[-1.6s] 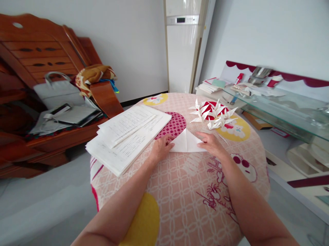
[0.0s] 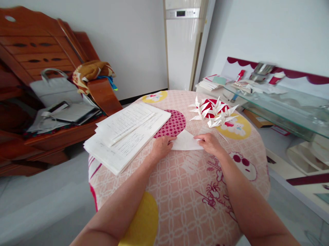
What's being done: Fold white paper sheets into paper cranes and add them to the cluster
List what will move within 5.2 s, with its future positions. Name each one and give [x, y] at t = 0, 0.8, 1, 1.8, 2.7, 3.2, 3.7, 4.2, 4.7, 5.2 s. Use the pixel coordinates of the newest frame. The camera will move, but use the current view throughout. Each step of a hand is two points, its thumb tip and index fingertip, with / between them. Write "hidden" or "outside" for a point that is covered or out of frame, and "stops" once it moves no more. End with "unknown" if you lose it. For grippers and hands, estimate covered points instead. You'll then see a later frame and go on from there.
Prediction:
left hand: [171, 142]/[176, 137] [177, 143]/[176, 146] [176, 143]/[179, 142] [176, 144]/[187, 139] [183, 145]/[187, 140] [183, 145]/[186, 140] [183, 146]/[187, 140] [183, 146]/[186, 140] [184, 146]/[186, 139] [182, 148]/[183, 139]
right hand: [199, 142]/[193, 138] [199, 142]/[193, 138] [199, 141]/[193, 138] [199, 141]/[193, 138] [201, 142]/[197, 139] [195, 143]/[191, 144] [191, 149]/[190, 150] [216, 151]/[215, 152] [195, 148]/[194, 149] [193, 149]/[193, 149]

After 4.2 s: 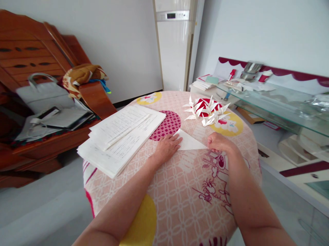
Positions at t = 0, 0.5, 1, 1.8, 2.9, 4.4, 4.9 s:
white square paper sheet: [185, 142] [183, 141] [181, 141] [179, 141] [181, 143] [182, 148] [183, 149]
left hand: [179, 145]/[182, 139] [179, 145]/[182, 139] [177, 147]/[179, 138] [157, 143]/[166, 137] [172, 148]/[173, 134] [174, 146]/[178, 136] [179, 155]/[182, 143]
right hand: [211, 149]/[210, 149] [191, 147]/[190, 148] [189, 148]/[189, 148] [190, 145]/[190, 146] [192, 139]/[188, 136] [195, 139]/[192, 132] [198, 142]/[192, 142]

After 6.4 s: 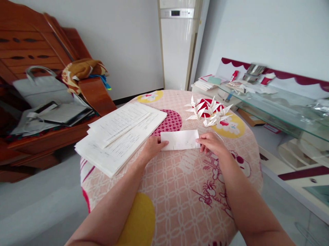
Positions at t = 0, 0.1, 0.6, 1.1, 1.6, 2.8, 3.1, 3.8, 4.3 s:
left hand: [167, 142]/[162, 147] [166, 142]/[162, 147] [165, 141]/[161, 146] [164, 141]/[162, 146] [164, 141]/[161, 146] [164, 142]/[161, 144] [164, 141]/[170, 133] [178, 150]/[184, 145] [180, 152]/[185, 145]

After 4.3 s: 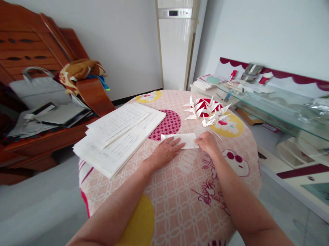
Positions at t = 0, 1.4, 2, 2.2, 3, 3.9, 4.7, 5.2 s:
white square paper sheet: [182, 141] [181, 141] [182, 141] [182, 141] [179, 142] [181, 139] [186, 145] [181, 147]
left hand: [179, 152]/[184, 145] [179, 152]/[184, 145] [179, 152]/[184, 145] [179, 152]/[185, 146] [161, 153]/[164, 156] [167, 140]/[168, 126] [167, 145]/[171, 140] [167, 151]/[175, 149]
right hand: [196, 140]/[198, 145] [189, 146]/[188, 148] [197, 143]/[195, 143] [191, 144]/[186, 138] [191, 145]/[186, 138] [192, 136]/[189, 123] [198, 133]/[200, 135] [196, 145]/[191, 145]

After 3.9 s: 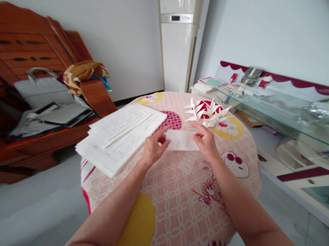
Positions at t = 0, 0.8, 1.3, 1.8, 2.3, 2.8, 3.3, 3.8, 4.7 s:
white square paper sheet: [181, 140] [187, 145] [182, 148] [181, 144] stops
left hand: [168, 141]/[169, 127] [168, 145]/[172, 140] [168, 151]/[176, 149] [171, 149]/[167, 152] [166, 144]/[164, 134] [165, 143]/[159, 131] [164, 144]/[159, 131] [165, 143]/[160, 131] [164, 144]/[164, 135]
right hand: [193, 137]/[190, 124] [199, 134]/[200, 136] [196, 146]/[191, 146] [196, 148]/[198, 152] [195, 143]/[197, 148] stops

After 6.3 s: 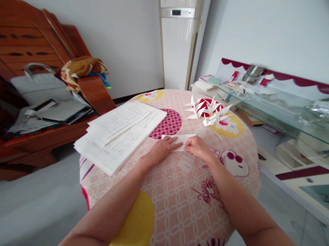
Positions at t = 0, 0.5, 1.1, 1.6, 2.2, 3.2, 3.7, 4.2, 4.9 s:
left hand: [171, 147]/[182, 144] [171, 147]/[182, 144] [171, 149]/[182, 147] [171, 152]/[178, 154] [152, 148]/[156, 152] [163, 138]/[166, 131] [169, 134]/[168, 124] [167, 133]/[166, 124] [167, 140]/[166, 132]
right hand: [186, 149]/[186, 151] [195, 150]/[196, 151] [189, 148]/[187, 148] [189, 147]/[187, 148] [188, 146]/[187, 145] [188, 141]/[186, 141] [194, 133]/[195, 132] [195, 131]/[195, 129] [189, 140]/[188, 135]

